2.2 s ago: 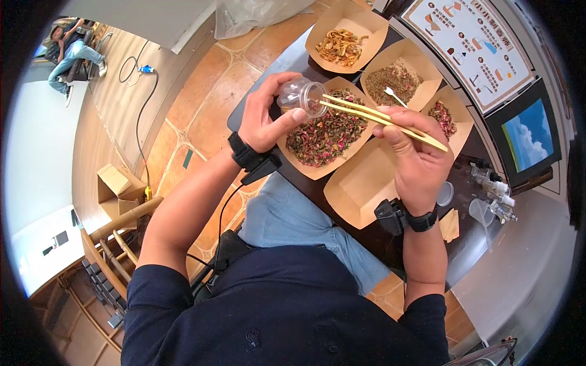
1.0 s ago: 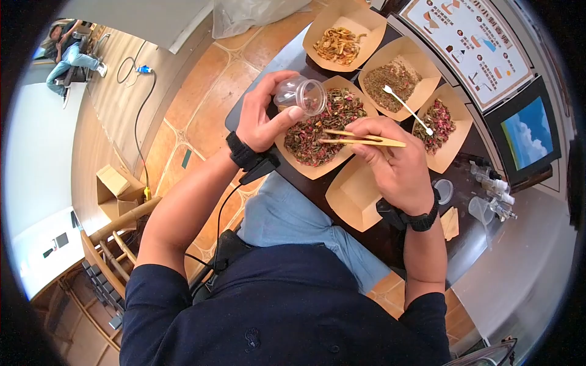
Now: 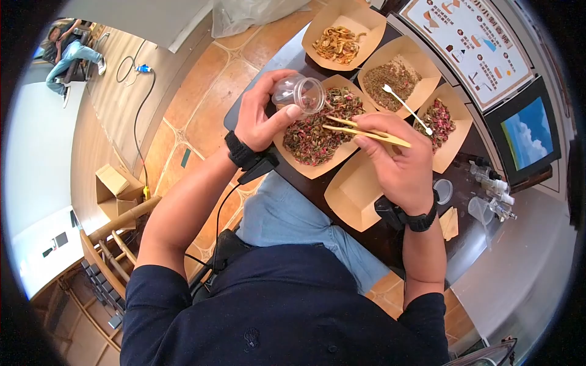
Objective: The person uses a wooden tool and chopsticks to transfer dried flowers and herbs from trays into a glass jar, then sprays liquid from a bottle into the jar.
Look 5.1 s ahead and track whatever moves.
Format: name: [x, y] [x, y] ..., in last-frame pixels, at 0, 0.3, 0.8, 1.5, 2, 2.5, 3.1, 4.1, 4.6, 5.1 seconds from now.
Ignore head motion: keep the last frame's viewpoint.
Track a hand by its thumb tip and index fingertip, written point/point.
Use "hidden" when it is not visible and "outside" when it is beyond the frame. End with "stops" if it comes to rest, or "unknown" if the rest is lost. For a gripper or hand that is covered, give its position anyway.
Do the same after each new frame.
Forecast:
wooden tongs: [368, 132] [391, 126] [387, 130] [373, 139] [373, 138] [403, 115] [404, 112] [387, 123] [381, 124] [400, 117]
right hand: [360, 138]/[362, 124] [383, 128]/[387, 117] [381, 130]/[384, 123] [367, 145]/[370, 132] [367, 143]/[370, 132] [406, 113]/[409, 103] [411, 109]/[413, 101] [379, 125]/[384, 117] [373, 127]/[378, 119] [399, 119]/[404, 107]

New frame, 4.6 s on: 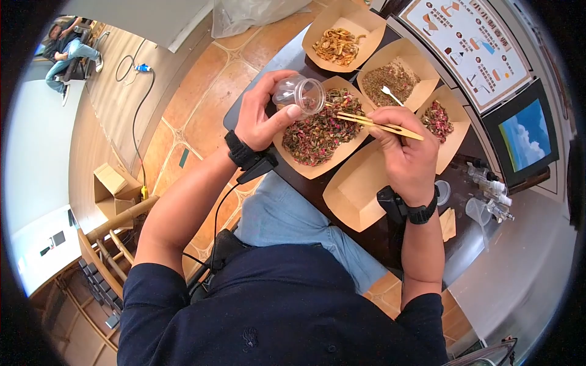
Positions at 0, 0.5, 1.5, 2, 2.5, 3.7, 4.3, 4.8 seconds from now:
small clear glass jar: [299, 95] [299, 95] [297, 94] [293, 99] [295, 99] [290, 96] [293, 97] [315, 127]
wooden tongs: [380, 125] [398, 118] [392, 103] [434, 118] [413, 126] [490, 147] [419, 178] [481, 193]
empty kraft paper tray: [363, 187] [363, 187] [363, 187] [363, 187] [363, 187] [363, 187] [371, 183] [428, 183]
paper tray of mixed green herbs and pink petals: [321, 129] [321, 129] [321, 129] [321, 129] [321, 129] [321, 129] [321, 129] [343, 147]
left hand: [298, 109]/[295, 79] [298, 110]/[294, 79] [292, 109]/[296, 76] [299, 120]/[284, 79] [300, 117]/[294, 83] [291, 113]/[290, 81] [288, 113]/[297, 88] [308, 142]/[324, 109]
right hand: [372, 128]/[377, 120] [398, 120]/[402, 108] [388, 104]/[391, 91] [427, 116]/[429, 112] [402, 130]/[407, 116] [484, 134]/[468, 132] [407, 179]/[410, 188] [466, 188]/[457, 198]

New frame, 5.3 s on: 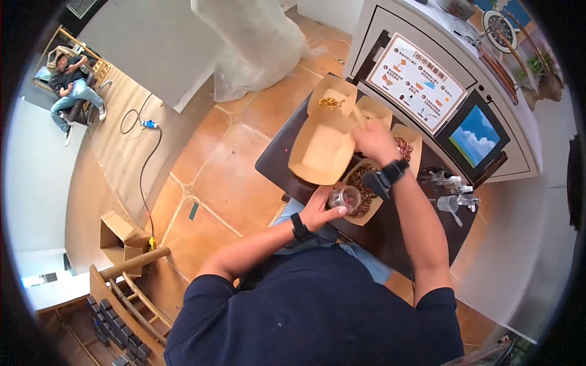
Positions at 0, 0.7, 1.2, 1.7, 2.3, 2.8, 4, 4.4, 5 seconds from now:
small clear glass jar: [344, 199] [337, 180] [338, 169] [340, 172] [340, 173] [341, 173] stops
wooden tongs: [359, 117] [430, 160] [414, 183] [407, 172] [401, 181] [397, 184] [396, 185] [399, 184] [409, 176]
empty kraft paper tray: [324, 146] [305, 153] stops
left hand: [344, 212]/[349, 192] [343, 195]/[334, 165] [348, 180]/[330, 155] [350, 186]/[333, 158] [348, 185]/[333, 157] [349, 186]/[334, 157] stops
right hand: [354, 131]/[355, 136] [437, 148]/[419, 149] [403, 185]/[406, 180] [400, 176]/[403, 169] [393, 186]/[394, 179] [391, 188]/[392, 181] [389, 189]/[391, 182] [391, 187]/[393, 182] [402, 177]/[403, 172]

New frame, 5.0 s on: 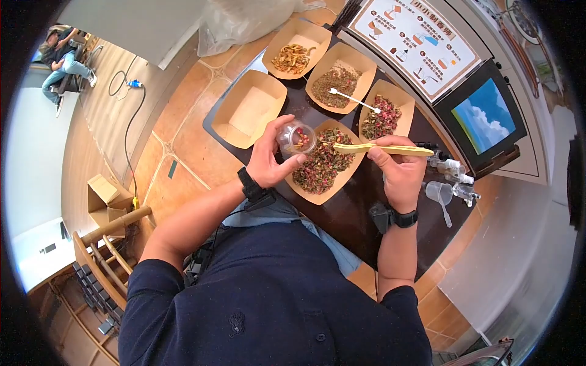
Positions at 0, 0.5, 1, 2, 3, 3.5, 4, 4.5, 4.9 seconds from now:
wooden tongs: [384, 149] [381, 149] [381, 150] [383, 147] [367, 153] [366, 157] [363, 158] [361, 161] [368, 162]
right hand: [372, 150]/[376, 142] [368, 150]/[373, 144] [368, 152]/[374, 144] [376, 146]/[378, 139] [355, 158]/[358, 150] [352, 166]/[356, 156] [351, 165]/[354, 155] [349, 168]/[352, 158] [355, 167]/[359, 160]

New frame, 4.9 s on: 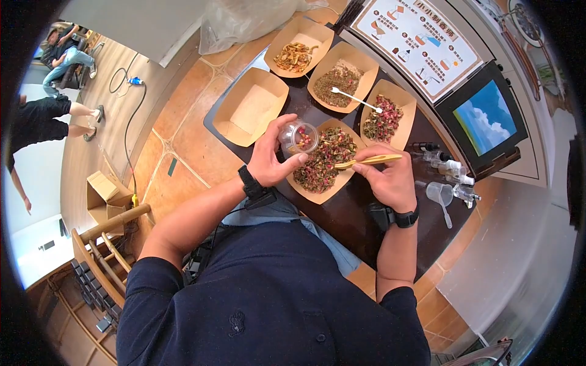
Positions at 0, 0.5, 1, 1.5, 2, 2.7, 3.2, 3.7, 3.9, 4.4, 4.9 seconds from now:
wooden tongs: [369, 161] [380, 149] [360, 142] [366, 143] [369, 154] [365, 153] [361, 152] [363, 153] [361, 152] [368, 157] [362, 158]
right hand: [357, 167]/[360, 159] [370, 149]/[373, 142] [351, 142]/[355, 134] [354, 142]/[359, 135] [356, 157]/[360, 150] [351, 155]/[354, 150] [348, 155]/[352, 150] [349, 155]/[352, 150] [346, 154]/[351, 149] [355, 163]/[358, 154] [351, 162]/[353, 155]

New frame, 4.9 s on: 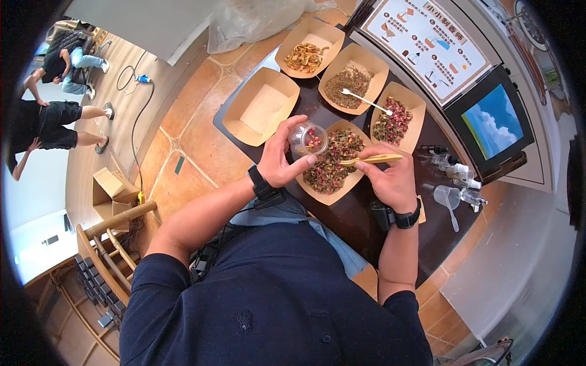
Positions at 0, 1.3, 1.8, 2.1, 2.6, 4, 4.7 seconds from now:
wooden tongs: [372, 160] [388, 150] [372, 154] [390, 146] [386, 146] [368, 167] [359, 172]
right hand: [361, 164]/[364, 156] [382, 151]/[386, 141] [359, 158]/[366, 144] [380, 146]/[386, 138] [375, 144]/[380, 140] [357, 176]/[358, 163] [350, 178]/[352, 167]

